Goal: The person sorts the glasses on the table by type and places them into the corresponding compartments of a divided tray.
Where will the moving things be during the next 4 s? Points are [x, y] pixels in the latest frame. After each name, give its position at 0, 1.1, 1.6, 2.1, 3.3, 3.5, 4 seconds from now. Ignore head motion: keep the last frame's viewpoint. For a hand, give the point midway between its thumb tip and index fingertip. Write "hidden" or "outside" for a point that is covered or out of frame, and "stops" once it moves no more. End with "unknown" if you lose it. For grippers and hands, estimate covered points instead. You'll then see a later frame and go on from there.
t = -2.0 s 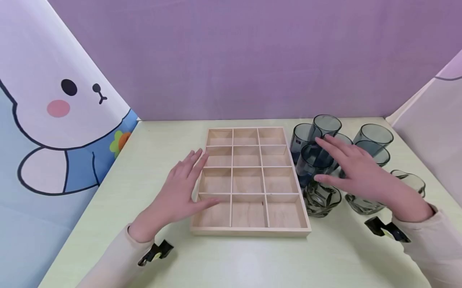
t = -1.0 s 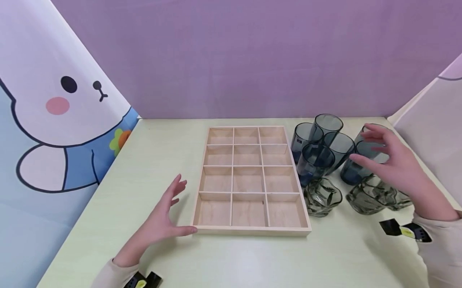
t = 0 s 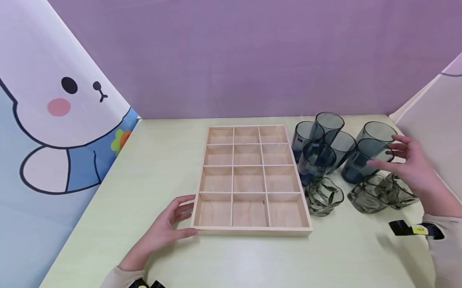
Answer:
tall blue-gray glass: [367, 161] [366, 161] [372, 154] [381, 142] [342, 107] [327, 105] [295, 106]
right hand: [380, 147] [371, 155] [382, 148] [391, 133] [351, 95] [335, 93] [300, 91]

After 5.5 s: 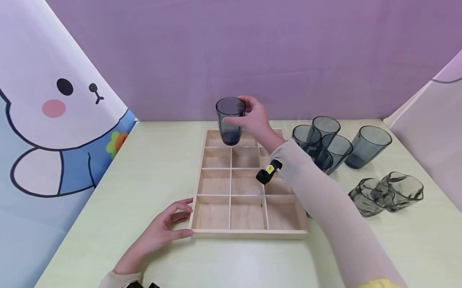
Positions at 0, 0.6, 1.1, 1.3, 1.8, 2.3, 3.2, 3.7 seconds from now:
tall blue-gray glass: [230, 121] [223, 122] [221, 127] [220, 129] stops
right hand: [230, 107] [222, 112] [219, 119] [219, 122] [218, 123] [218, 123] [226, 107] [236, 100]

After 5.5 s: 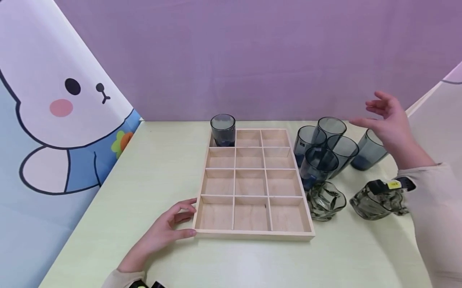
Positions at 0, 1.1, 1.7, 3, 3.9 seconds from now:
tall blue-gray glass: [371, 150] [371, 150] [374, 148] [390, 118] [368, 95]
right hand: [362, 104] [382, 133] [377, 136] [393, 103] [374, 78]

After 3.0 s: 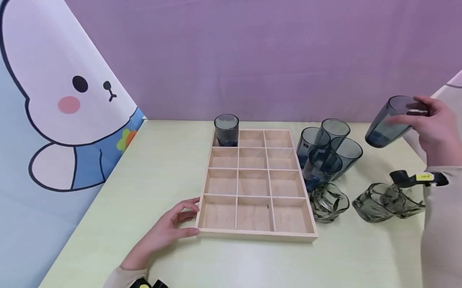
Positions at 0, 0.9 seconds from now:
tall blue-gray glass: [395, 121] [373, 97]
right hand: [398, 106] [380, 81]

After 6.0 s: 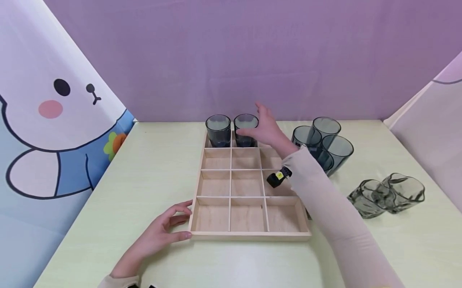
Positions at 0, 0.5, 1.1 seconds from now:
right hand: [246, 115] [251, 116] [277, 119]

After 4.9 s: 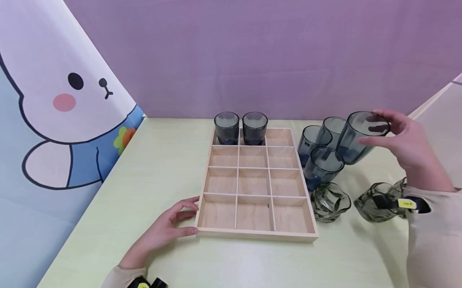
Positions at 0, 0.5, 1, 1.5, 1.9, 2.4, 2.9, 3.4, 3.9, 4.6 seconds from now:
tall blue-gray glass: [361, 138] [367, 124] [362, 112] [335, 111] [319, 111] [305, 112] [292, 113] [286, 121] [280, 126] [278, 129]
right hand: [363, 128] [370, 113] [367, 101] [338, 99] [320, 99] [305, 99] [292, 99] [285, 106] [279, 115] [277, 123]

